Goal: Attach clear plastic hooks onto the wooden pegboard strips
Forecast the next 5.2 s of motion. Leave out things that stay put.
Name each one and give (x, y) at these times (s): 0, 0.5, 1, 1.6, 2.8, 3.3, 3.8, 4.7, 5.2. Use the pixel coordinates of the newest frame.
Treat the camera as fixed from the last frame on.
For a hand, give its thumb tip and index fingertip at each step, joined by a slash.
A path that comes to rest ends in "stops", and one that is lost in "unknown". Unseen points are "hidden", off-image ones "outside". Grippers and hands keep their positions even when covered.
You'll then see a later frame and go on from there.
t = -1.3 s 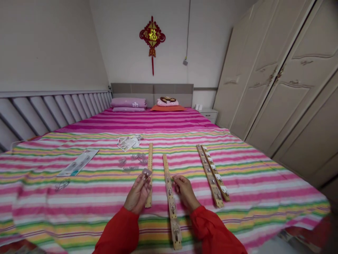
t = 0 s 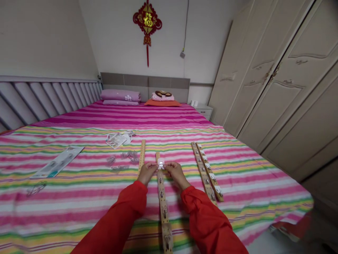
clear plastic hook: (121, 167) (121, 167) (121, 167) (121, 167) (121, 167) (121, 167) (125, 165) (155, 178) (158, 177)
left hand: (161, 165)/(158, 166) (158, 167)/(157, 168) (157, 168)/(156, 169) (157, 169)/(157, 166) (156, 167)/(155, 163) (120, 165)/(118, 164) (125, 163)/(126, 162) (152, 181)/(153, 174) (157, 177)/(156, 176)

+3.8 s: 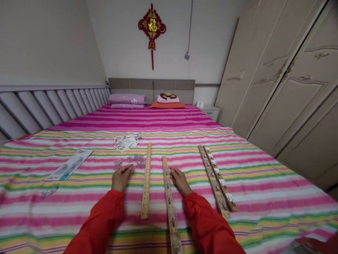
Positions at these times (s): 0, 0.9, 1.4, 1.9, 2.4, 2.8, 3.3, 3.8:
clear plastic hook: (132, 169) (162, 184) (165, 183) (166, 176) (166, 176) (166, 172) (166, 158) (164, 161)
left hand: (131, 168)/(132, 166) (159, 186)/(159, 179) (164, 183)/(162, 181) (166, 178)/(163, 179) (162, 178)/(168, 174) (164, 173)/(163, 165) (166, 157)/(164, 156) (164, 160)/(163, 160)

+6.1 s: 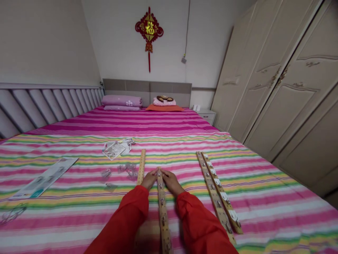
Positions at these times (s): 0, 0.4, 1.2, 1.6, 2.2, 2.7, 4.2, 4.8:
wooden pegboard strip: (163, 213) (163, 213) (163, 213) (164, 218) (173, 209) (198, 188) (204, 189) (207, 190)
clear plastic hook: (159, 174) (194, 155) stops
right hand: (161, 173)/(157, 170) (167, 179)/(167, 174) outside outside outside (210, 237)/(208, 233) (220, 237)/(221, 231) (224, 235)/(227, 233)

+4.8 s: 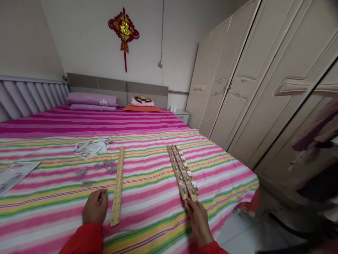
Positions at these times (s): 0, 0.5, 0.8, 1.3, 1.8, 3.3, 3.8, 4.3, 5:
wooden pegboard strip: (118, 185) (118, 185) (118, 185) (118, 183) (126, 184) (126, 187) stops
clear plastic hook: hidden hidden hidden hidden hidden (108, 168) (109, 179) (107, 183) (121, 198)
left hand: (103, 193)/(106, 191) (103, 194)/(106, 191) (102, 195)/(106, 192) (103, 195)/(106, 193) (102, 195)/(106, 193) (111, 171)/(114, 168) (113, 180)/(111, 174) (111, 178)/(110, 178) (113, 205)/(118, 202)
right hand: (187, 197)/(189, 197) (171, 204)/(174, 204) (123, 212)/(129, 199) (114, 208)/(124, 185) (125, 209)/(128, 193) (139, 188)/(138, 194) stops

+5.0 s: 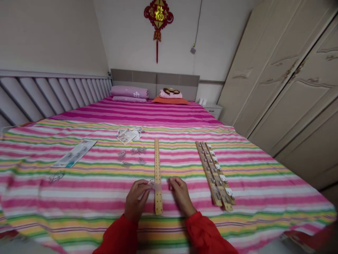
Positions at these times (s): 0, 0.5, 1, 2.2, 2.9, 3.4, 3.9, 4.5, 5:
clear plastic hook: (154, 184) (161, 198) (159, 199) (159, 200) (159, 197) (159, 197) (159, 201) (160, 202) (159, 205)
left hand: (147, 188)/(151, 187) (152, 196)/(157, 195) (153, 203)/(155, 203) (158, 194)/(158, 202) (161, 193)/(158, 201) (160, 193)/(157, 201) (159, 193)/(158, 203) (163, 189)/(156, 197) (138, 174)/(136, 178)
right hand: (170, 178)/(169, 184) (167, 193)/(167, 199) (162, 201)/(162, 205) (161, 190)/(165, 194) (162, 189)/(165, 192) (162, 189)/(165, 193) (161, 196)/(163, 208) (160, 203)/(164, 206) (162, 203)/(160, 207)

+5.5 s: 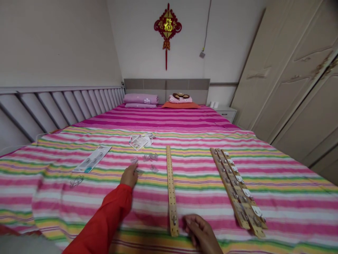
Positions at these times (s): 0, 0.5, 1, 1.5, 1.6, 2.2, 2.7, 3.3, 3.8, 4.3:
clear plastic hook: (138, 171) (142, 172) (173, 201) (176, 197) (175, 196) (172, 195) (173, 193) (172, 195) stops
left hand: (135, 172)/(139, 165) (140, 173)/(139, 173) (171, 201)/(168, 200) (169, 197)/(167, 196) (167, 196)/(165, 196) (169, 194)/(168, 194) (171, 194)/(171, 189) (172, 195)/(172, 190) (172, 197)/(173, 189) (172, 201)/(171, 191)
right hand: (188, 218)/(185, 222) (187, 215)/(186, 218) (175, 202)/(177, 205) (180, 191)/(180, 195) (179, 191)/(180, 195) (175, 189)/(177, 192) (175, 189)/(177, 193) (174, 191)/(175, 190) (174, 198)/(168, 189) (175, 201)/(171, 193)

